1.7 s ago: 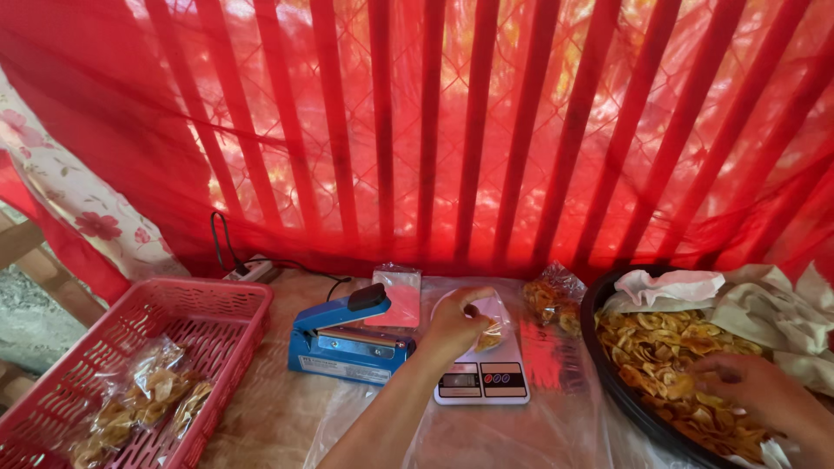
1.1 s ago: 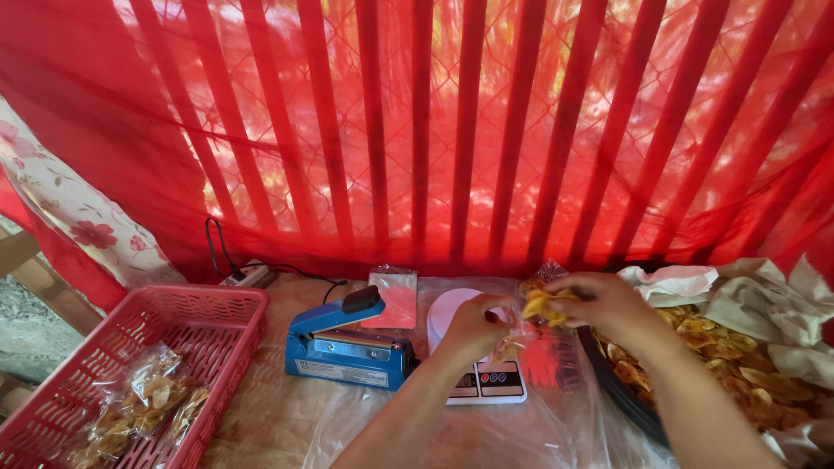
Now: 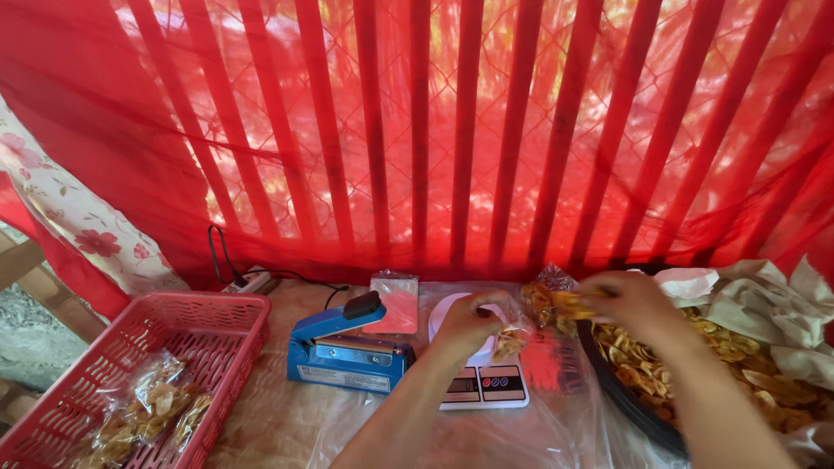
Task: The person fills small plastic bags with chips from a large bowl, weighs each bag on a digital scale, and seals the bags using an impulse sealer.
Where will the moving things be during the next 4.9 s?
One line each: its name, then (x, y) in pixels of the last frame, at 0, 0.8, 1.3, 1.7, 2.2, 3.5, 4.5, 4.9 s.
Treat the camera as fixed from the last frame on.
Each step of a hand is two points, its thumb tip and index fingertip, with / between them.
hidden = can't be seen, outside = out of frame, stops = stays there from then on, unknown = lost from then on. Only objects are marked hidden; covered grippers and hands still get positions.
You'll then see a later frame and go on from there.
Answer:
small clear plastic bag of chips: (508, 335) (513, 342) (494, 329) (500, 323) (474, 326) (475, 326) (479, 318) (501, 340)
handful of banana chips: hidden hidden hidden hidden hidden hidden (638, 369) (548, 304)
left hand: (498, 325)/(509, 300) (511, 328)/(518, 310) (488, 314)/(504, 289) (470, 300)/(474, 298) (456, 332)/(474, 324) (441, 352)/(467, 335) (470, 295)/(474, 291) (510, 323)/(519, 313)
right hand: (583, 300)/(578, 292) (517, 317)/(513, 299) (524, 313)/(502, 310) (524, 313)/(515, 306) (507, 344)/(486, 332) (644, 394)/(616, 367) (636, 369)/(635, 363) (545, 309)/(545, 299)

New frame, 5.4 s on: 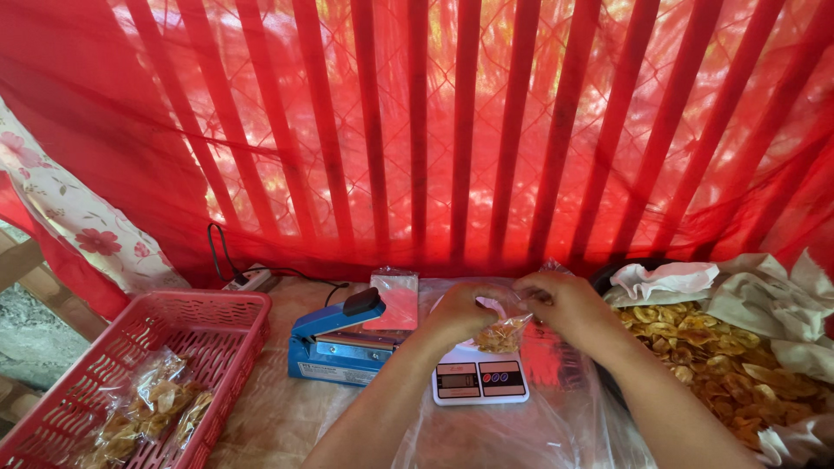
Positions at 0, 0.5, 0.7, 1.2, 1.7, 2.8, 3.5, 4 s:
small clear plastic bag of chips: (500, 334) (469, 308) (470, 307) (491, 316) (501, 321) (477, 315) stops
handful of banana chips: hidden hidden (655, 382) (605, 306) (508, 307) hidden hidden hidden
left hand: (493, 319)/(512, 305) (463, 295)/(472, 276) (461, 294)/(470, 275) (496, 311)/(500, 297) (503, 311)/(513, 298) (455, 337)/(470, 321) (444, 343)/(468, 330) (449, 362)/(463, 331)
right hand: (523, 303)/(516, 287) (661, 402)/(647, 375) (666, 397)/(657, 381) (606, 311)/(603, 293) (515, 296)/(505, 280) (502, 327)/(502, 315) (682, 351)/(674, 327) (495, 340)/(480, 324)

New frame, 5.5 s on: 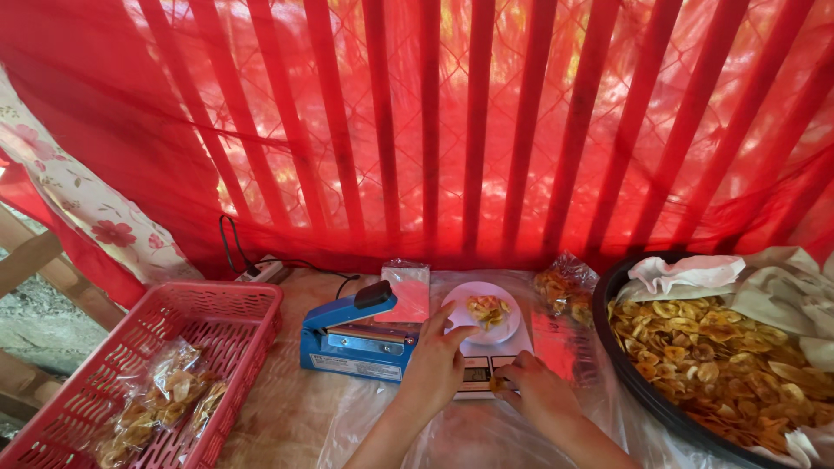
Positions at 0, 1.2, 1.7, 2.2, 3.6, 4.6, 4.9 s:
small clear plastic bag of chips: (487, 310) (502, 339) (514, 346) (493, 334) (498, 340) (509, 349) (514, 348)
left hand: (452, 354)/(473, 328) (478, 330)/(470, 324) (491, 342)/(492, 329) (470, 310)/(465, 293) (498, 347)/(498, 321) (493, 339)/(494, 324) (491, 328)/(487, 322)
right hand: (503, 398)/(498, 374) (531, 333)/(525, 315) (532, 327)/(538, 318) (523, 308)/(520, 300) (520, 333)/(521, 320) (518, 339)/(516, 332) (524, 336)/(521, 327)

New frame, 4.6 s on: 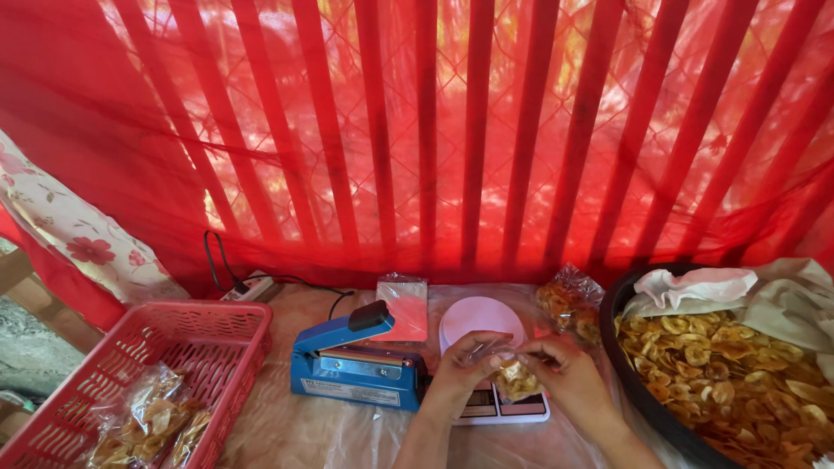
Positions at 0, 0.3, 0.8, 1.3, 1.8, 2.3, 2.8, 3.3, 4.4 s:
small clear plastic bag of chips: (515, 374) (520, 373) (525, 385) (525, 384) (525, 384) (506, 368) (514, 364) (505, 360) (496, 355)
left hand: (497, 361)/(497, 345) (494, 349)/(490, 342) (507, 371)/(513, 350) (498, 354)/(496, 345) (476, 337)/(476, 333) (493, 350)/(493, 347) (490, 340)/(500, 343) (477, 335)/(490, 334) (466, 330)/(475, 327)
right hand: (523, 361)/(521, 353) (529, 358)/(526, 348) (525, 367)/(519, 358) (527, 364)/(521, 355) (523, 358)/(520, 352) (512, 359)/(510, 344) (536, 334)/(532, 333) (533, 330)/(526, 321) (515, 333)/(509, 330)

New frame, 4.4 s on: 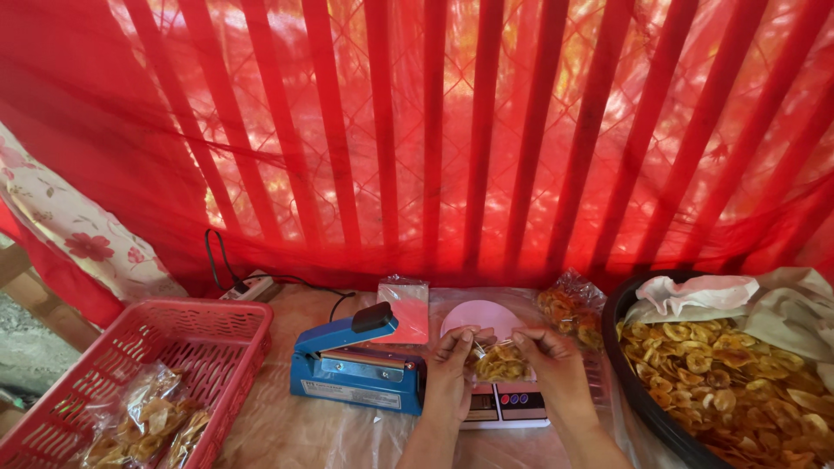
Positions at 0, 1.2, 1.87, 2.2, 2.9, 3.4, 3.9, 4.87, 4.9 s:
small clear plastic bag of chips: (498, 358) (501, 365) (491, 356) (494, 351) (498, 363) (503, 363) (439, 318) (345, 357) (345, 357)
left hand: (469, 333)/(477, 330) (467, 333)/(490, 331) (456, 330)/(477, 327) (468, 335)/(488, 333) (463, 335)/(480, 338) (465, 335)/(475, 336) (375, 367)/(391, 349) (345, 369)/(325, 366) (346, 371)/(323, 365)
right hand: (517, 337)/(511, 333) (538, 324)/(533, 324) (528, 344)/(520, 342) (520, 342)/(513, 335) (525, 333)/(513, 329) (528, 335)/(518, 329) (439, 297)/(432, 291) (380, 381)/(357, 374) (380, 380)/(357, 374)

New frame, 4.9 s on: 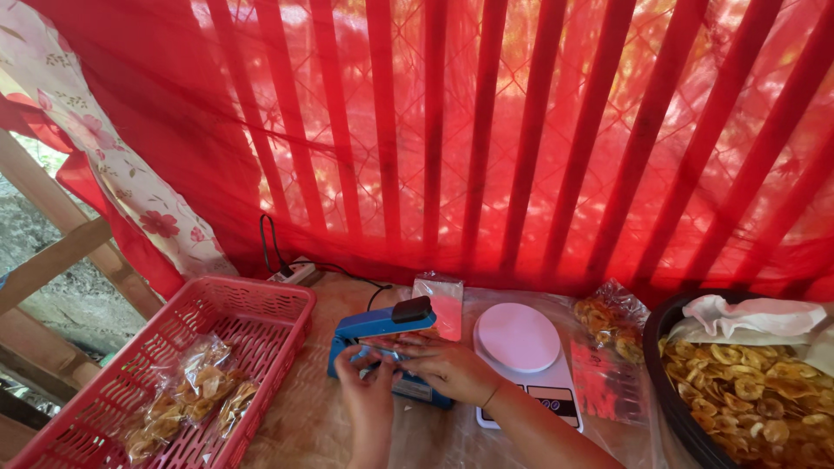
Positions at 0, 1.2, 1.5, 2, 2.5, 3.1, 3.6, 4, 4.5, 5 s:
left hand: (387, 360)/(365, 352) (394, 365)/(369, 348) (395, 366)/(368, 349) (397, 364)/(369, 348) (398, 363)/(371, 349) (401, 366)/(367, 347) stops
right hand: (420, 372)/(398, 363) (420, 373)/(412, 337) (425, 380)/(414, 350) (420, 330)/(409, 300) (437, 352)/(427, 334) (434, 349)/(421, 329) (422, 336)/(405, 319) (419, 330)/(406, 308) (418, 339)/(406, 317) (395, 356)/(376, 332)

